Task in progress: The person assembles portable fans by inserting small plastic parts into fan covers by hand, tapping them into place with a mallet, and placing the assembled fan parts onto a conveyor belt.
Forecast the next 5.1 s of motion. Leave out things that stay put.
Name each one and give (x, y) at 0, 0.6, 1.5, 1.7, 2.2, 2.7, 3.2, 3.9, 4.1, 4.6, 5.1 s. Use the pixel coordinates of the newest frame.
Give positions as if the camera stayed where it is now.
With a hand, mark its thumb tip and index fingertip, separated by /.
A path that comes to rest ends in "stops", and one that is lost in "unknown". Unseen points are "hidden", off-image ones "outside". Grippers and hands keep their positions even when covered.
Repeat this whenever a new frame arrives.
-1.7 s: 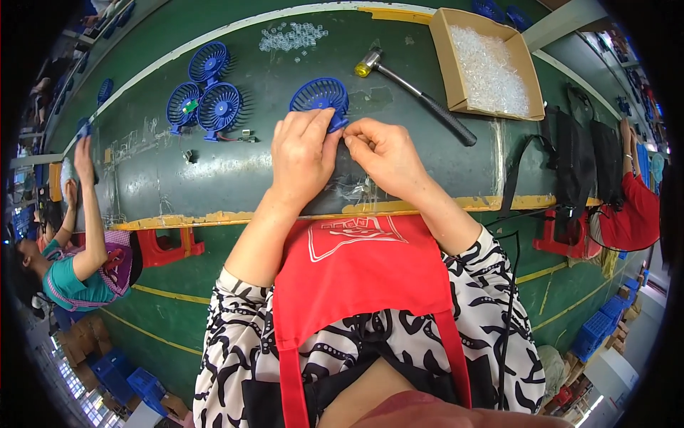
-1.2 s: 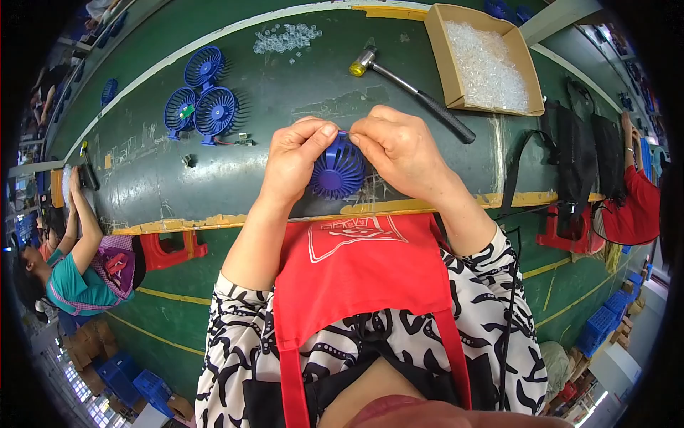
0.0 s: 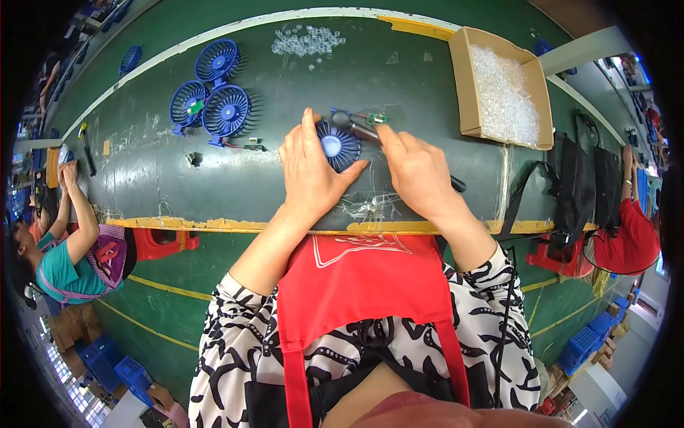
blue fan cover: (333, 146) (328, 150) (343, 145) (347, 145) (358, 139) (364, 152) (365, 154) (346, 139) (343, 66) outside outside
mallet with yellow tip and black handle: (393, 146) (402, 136) (426, 124) stops
left hand: (357, 165)/(307, 110) (358, 165)/(309, 111) (341, 149)/(318, 112) (307, 86)/(299, 80) (311, 85)/(311, 78) (329, 115)/(333, 105) (338, 124)/(339, 114) (339, 98)/(346, 104) (340, 34)/(336, 39) (336, 39)/(332, 24) (207, 151)/(218, 129)
right hand: (388, 146)/(386, 125) (401, 144)/(399, 124) (350, 116)/(344, 117) (358, 115)/(354, 113) (357, 114)/(351, 116) (359, 114)/(349, 120) (355, 119)/(348, 124) (363, 109)/(357, 111) (367, 101)/(361, 95) (366, 105)/(359, 96) (369, 100)/(360, 93)

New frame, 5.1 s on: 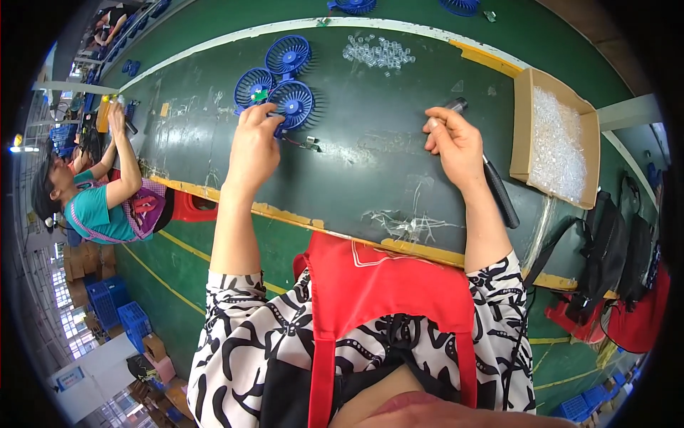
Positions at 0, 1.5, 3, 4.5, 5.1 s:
blue fan cover: (290, 104) (356, 130) (380, 158) (387, 158) (399, 153)
left hand: (267, 135)/(282, 117) (370, 164)/(367, 138) (408, 121)/(396, 124) (403, 185)/(364, 116) (381, 119)/(374, 96)
right hand: (431, 122)/(424, 114) (380, 169)/(377, 172) (472, 150)/(481, 140) (423, 140)/(421, 134) (419, 125)/(413, 126)

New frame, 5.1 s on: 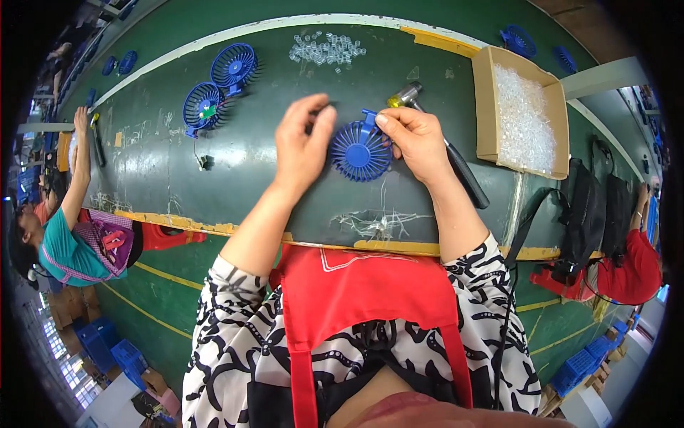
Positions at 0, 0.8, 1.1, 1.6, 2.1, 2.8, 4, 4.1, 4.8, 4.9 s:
blue fan cover: (360, 151) (370, 161) (371, 168) (372, 166) (371, 163) outside outside stops
blue fan cover: (233, 65) (233, 65) (233, 65) (233, 65) (233, 65) (233, 65) (332, 119) (335, 122) stops
left hand: (337, 119)/(327, 96) (338, 116)/(343, 104) (344, 127)/(347, 115) (347, 131)/(350, 120) (355, 124)/(359, 118) outside (360, 132)/(339, 139) (361, 133)/(343, 138) (343, 151)/(343, 140) (344, 149)/(345, 139)
right hand: (377, 119)/(371, 121) (376, 121)/(366, 120) (373, 125)/(363, 128) (373, 128)/(366, 129) (372, 125)/(367, 128) (376, 121)/(375, 111) (381, 114)/(373, 108) (382, 113)/(373, 107) (366, 140)/(365, 140) (360, 149)/(359, 146)

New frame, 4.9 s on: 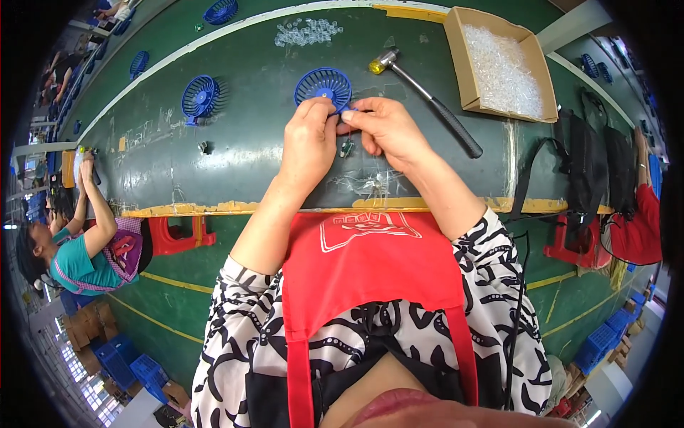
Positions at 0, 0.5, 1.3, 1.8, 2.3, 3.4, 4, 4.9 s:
mallet with yellow tip and black handle: (429, 97) (429, 97) (429, 97) (429, 97) (422, 94) (407, 102) (427, 90) (427, 90)
blue fan cover: (323, 92) (309, 91) (338, 131) (342, 150) (337, 123) (338, 120) (334, 122) (342, 126)
left hand: (332, 118)/(332, 107) (328, 121)/(317, 93) (339, 114)/(339, 105) (337, 107)/(346, 113) (348, 85)/(335, 85) (362, 140)/(313, 88) (359, 141)/(309, 91) (285, 51)/(283, 50)
right hand: (347, 114)/(347, 114) (336, 125)/(333, 128) (353, 112)/(352, 110) (369, 117)/(368, 115) (412, 95)/(421, 88) (400, 106)/(395, 90) (350, 96)/(349, 98) (349, 95)/(348, 101)

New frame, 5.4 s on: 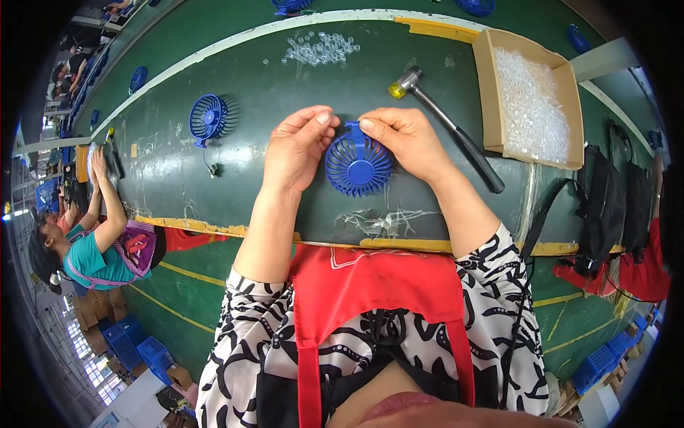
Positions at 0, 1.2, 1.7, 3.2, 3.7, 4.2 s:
blue fan cover: (358, 164) (371, 155) outside hidden (473, 11) (473, 11)
blue fan cover: (207, 117) (207, 117) (207, 117) (319, 149) (298, 143) (305, 149)
left hand: (323, 115)/(326, 107) (345, 133)/(352, 135) (299, 10)/outside (332, 177)/(329, 148) (331, 166)/(321, 142) (337, 165)/(330, 146)
right hand: (362, 125)/(357, 128) (355, 133)/(356, 140) (364, 130)/(362, 124) (369, 122)/(364, 118) (345, 166)/(347, 164) (355, 168)/(356, 169)

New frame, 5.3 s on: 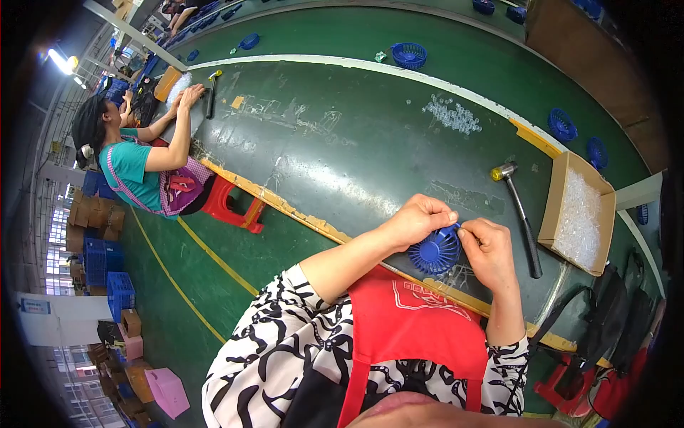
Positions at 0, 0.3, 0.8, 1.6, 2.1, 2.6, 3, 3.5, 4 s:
mallet with yellow tip and black handle: (520, 214) (517, 212) (514, 215) (493, 224) (514, 212) stops
blue fan cover: (434, 249) (442, 215) (456, 204) (448, 200) (449, 204) (435, 225) (431, 225) (443, 218) (443, 219)
left hand: (454, 217)/(454, 225) (469, 192)/(459, 196) (454, 233)/(453, 182) (457, 227)/(439, 167) (458, 234)/(449, 172) (451, 196)/(454, 198) (447, 192)/(447, 198) (432, 138)/(425, 117) (432, 123)/(430, 119)
right hand: (461, 233)/(463, 232) (506, 208)/(517, 195) (510, 215)/(515, 210) (501, 225)/(505, 210) (482, 201)/(483, 195) (463, 207)/(462, 203) (451, 201)/(448, 201) (458, 200)/(456, 202) (456, 202)/(455, 202)

